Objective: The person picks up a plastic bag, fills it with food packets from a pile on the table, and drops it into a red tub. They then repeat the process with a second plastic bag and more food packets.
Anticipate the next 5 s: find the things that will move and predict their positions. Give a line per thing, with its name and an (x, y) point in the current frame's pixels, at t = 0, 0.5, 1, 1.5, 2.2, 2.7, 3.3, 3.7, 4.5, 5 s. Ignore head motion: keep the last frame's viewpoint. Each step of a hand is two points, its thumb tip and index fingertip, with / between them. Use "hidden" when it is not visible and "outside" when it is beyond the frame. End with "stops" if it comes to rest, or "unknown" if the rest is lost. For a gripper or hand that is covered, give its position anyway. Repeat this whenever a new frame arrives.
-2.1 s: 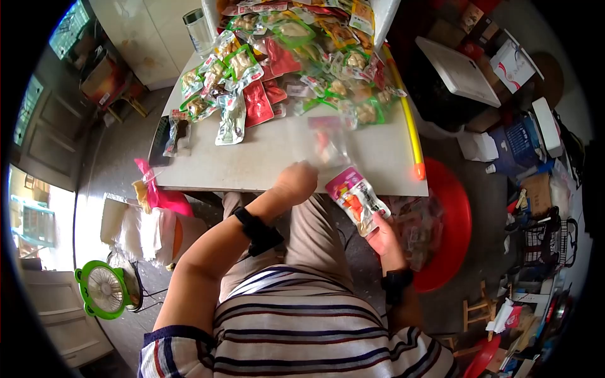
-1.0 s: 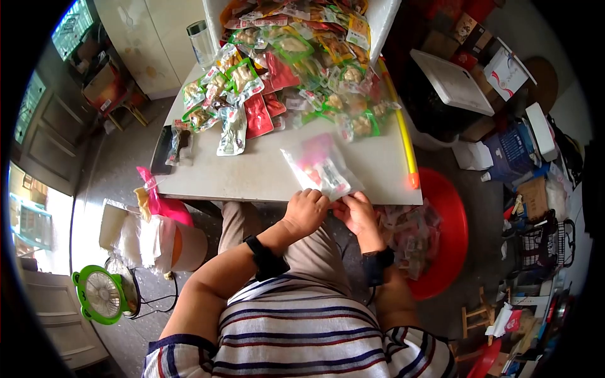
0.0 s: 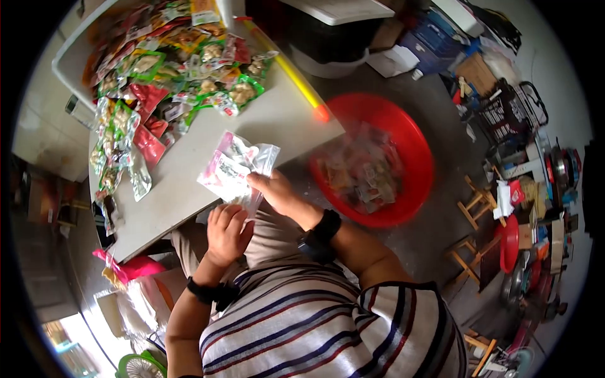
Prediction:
clear plastic zip bag: (238, 170) (391, 154) (361, 197) (412, 168) hidden hidden hidden hidden hidden hidden
pink and white food packet: (236, 165) (388, 156) (360, 196) (410, 168) hidden hidden hidden hidden hidden hidden
clear plastic zip bag: hidden hidden hidden hidden hidden (138, 307) (129, 308) (106, 288) (154, 215) (140, 217)
left hand: (249, 222)/(246, 213) (214, 244)/(212, 239) (214, 252)/(213, 251) (214, 253)/(213, 250) (172, 281)/(170, 280) (137, 307)/(131, 308) (125, 319)/(128, 319) (99, 311)/(98, 293) (129, 228)/(122, 224) (173, 216)/(168, 216)
right hand: (250, 177)/(245, 177) (398, 151)/(395, 152) (369, 187)/(368, 189) (417, 179)/(413, 178) (305, 180)/(304, 179) (236, 219)/(235, 218) (223, 224)/(222, 222) (183, 235)/(183, 225) (172, 203)/(173, 200) (161, 206)/(160, 207)

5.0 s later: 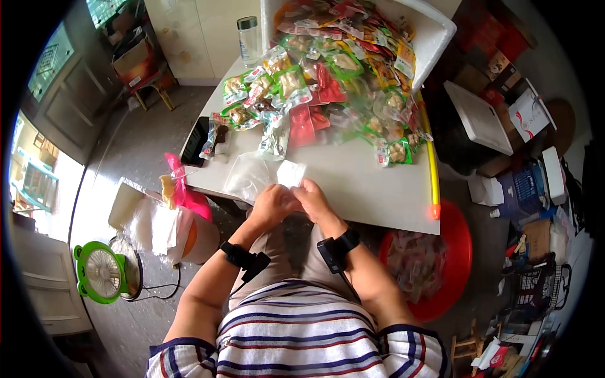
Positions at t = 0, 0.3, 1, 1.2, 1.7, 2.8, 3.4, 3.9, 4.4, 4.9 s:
clear plastic zip bag: (263, 178) (260, 178) (245, 176) (236, 172) (247, 172) (290, 170) (296, 167) (294, 164) stops
white and light blue food packet: (274, 137) (274, 137) (274, 137) (274, 137) (302, 150) (320, 190) (302, 167) (294, 162) stops
left hand: (293, 202)/(286, 197) (287, 195)/(282, 195) (266, 193)/(264, 189) (255, 190)/(252, 187) (272, 188)/(270, 184) (316, 194)/(314, 192) (317, 197)/(318, 192) (315, 194)/(312, 193) stops
right hand: (292, 187)/(288, 186) (292, 186)/(290, 189) (295, 174)/(296, 171) (282, 158)/(291, 148) (325, 159)/(326, 156) (350, 197)/(348, 192) (334, 188)/(333, 182) (355, 157)/(355, 155) (358, 107)/(358, 105) (353, 154)/(365, 144)

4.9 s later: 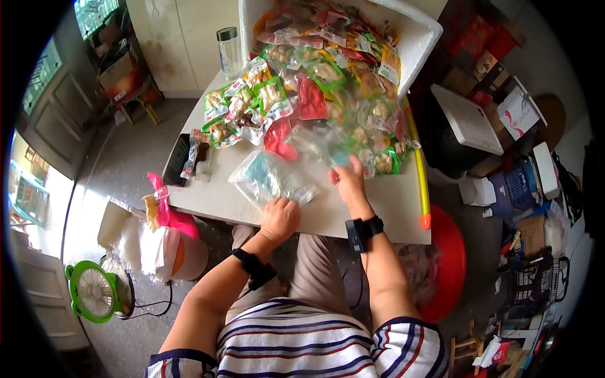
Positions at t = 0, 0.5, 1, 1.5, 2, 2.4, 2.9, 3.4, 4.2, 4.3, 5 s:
clear plastic zip bag: (271, 181) (269, 183) (268, 190) (272, 192) (276, 195) (271, 199) (273, 199) (310, 222) (449, 256) (453, 262) (412, 285)
white and light blue food packet: (271, 178) (267, 179) (265, 187) (269, 190) (271, 192) (270, 194) (272, 197) (311, 222) (450, 257) (452, 262) (412, 285)
white and light blue food packet: (321, 146) (321, 172) (342, 216) (337, 212) (313, 221) (280, 204) (274, 203) (309, 224) (449, 259) (453, 265) (411, 287)
left hand: (297, 210)/(293, 211) (293, 214)/(290, 213) (297, 206)/(296, 207) (308, 208)/(303, 207) (305, 227)/(301, 225) (303, 231)/(298, 230) (296, 242)/(297, 230) (293, 245)/(302, 236) (275, 271)/(277, 263) (269, 270)/(270, 262) (264, 272)/(266, 265)
right hand: (337, 168)/(349, 156) (339, 178)/(336, 174) (367, 232)/(366, 217) (356, 224)/(354, 213) (332, 229)/(328, 227) (305, 221)/(302, 223) (305, 227)/(306, 229) (314, 242)/(321, 222) (469, 268)/(464, 268) (469, 275)/(465, 275) (420, 295)/(426, 292)

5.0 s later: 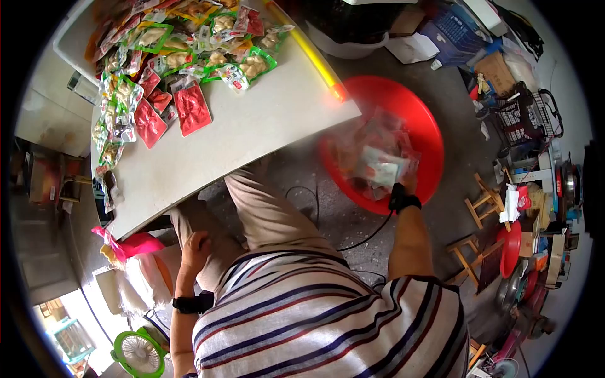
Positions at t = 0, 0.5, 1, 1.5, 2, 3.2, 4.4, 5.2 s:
clear plastic zip bag: hidden hidden (135, 282) (138, 280) (140, 278) (132, 235) (153, 178) (152, 176)
left hand: (208, 243)/(205, 235) (175, 247)/(174, 243) (139, 287)/(132, 288) (137, 293)/(139, 294) (142, 285)/(140, 287) (92, 253)/(93, 245) (177, 177)/(175, 176) (170, 177)/(169, 179)
right hand: (397, 174)/(403, 168) (358, 144)/(359, 139) (227, 194)/(226, 191) (220, 197)/(218, 195) (223, 200)/(221, 196) (169, 201)/(169, 199) (172, 159)/(173, 158) (179, 140)/(172, 123)

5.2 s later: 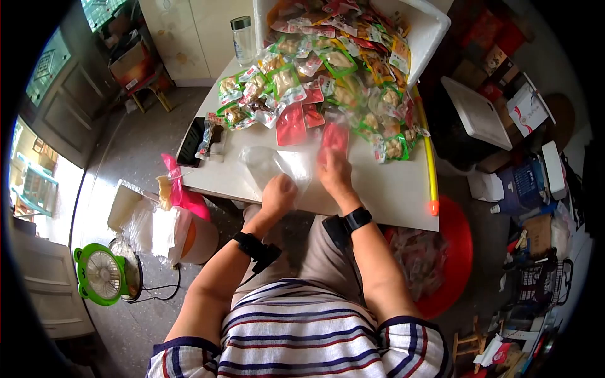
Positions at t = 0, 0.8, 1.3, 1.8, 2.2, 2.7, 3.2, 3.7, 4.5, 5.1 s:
clear plastic zip bag: (274, 170) (278, 170) (279, 173) (288, 174) (287, 172) (283, 170) stops
red food packet: (334, 143) (353, 163) (333, 205) (322, 189) (316, 184) (296, 173) (294, 170) (294, 170) (294, 170) (284, 169)
red food packet: (291, 126) (291, 126) (291, 126) (291, 126) (291, 126) (291, 126) (291, 126) (292, 116) (326, 202) (345, 198)
left hand: (292, 185)/(288, 185) (299, 187)/(296, 186) (302, 188)/(299, 186) (308, 195)/(309, 184) (308, 195)/(309, 186) (308, 194)/(307, 189) (301, 151)/(292, 132) (296, 135)/(289, 131) (300, 183)/(316, 182) (300, 204)/(292, 198)
right hand: (318, 163)/(324, 148) (361, 162)/(357, 151) (336, 202)/(326, 194) (334, 180)/(329, 174) (337, 185)/(334, 180) (321, 175)/(319, 168) (334, 187)/(334, 178) (335, 187)/(335, 178) (355, 200)/(351, 197) (366, 207)/(364, 203)

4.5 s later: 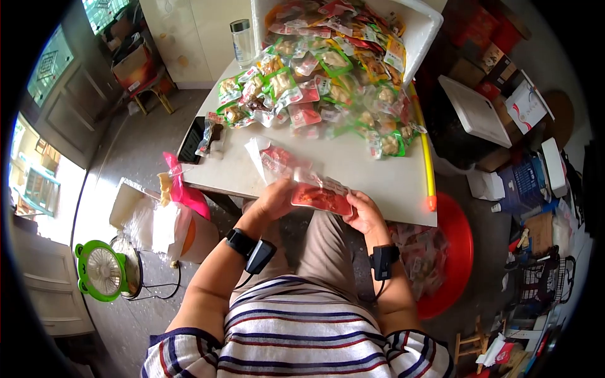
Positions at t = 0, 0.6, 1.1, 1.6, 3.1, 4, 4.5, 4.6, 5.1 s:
clear plastic zip bag: (279, 163) (277, 165) (277, 167) (283, 171) (277, 175) (277, 175) (270, 176) (270, 173) (274, 171)
red food packet: (281, 162) (280, 163) (279, 165) (281, 173) (281, 185) (281, 185) (265, 176) stops
red food packet: (321, 195) (340, 191) (332, 193) (289, 173) (288, 174) (288, 174) (275, 168) (276, 166) (280, 165)
red food packet: (304, 115) (304, 115) (304, 115) (304, 115) (307, 115) (308, 181) (334, 192) (345, 193) (330, 201)
left hand: (295, 176)/(311, 175) (297, 199)/(289, 193) (301, 188)/(296, 189) (305, 192)/(299, 193) (301, 127)/(300, 121) (289, 165)/(295, 163) (298, 182)/(295, 167) (305, 197)/(302, 178) (297, 193)/(296, 190)
right hand: (350, 194)/(347, 191) (362, 201)/(359, 197) (351, 202)/(349, 195) (310, 179)/(307, 179) (334, 180)/(334, 174) (350, 175)/(339, 178) (360, 205)/(361, 201) (371, 207)/(372, 202) (356, 206)/(353, 204)

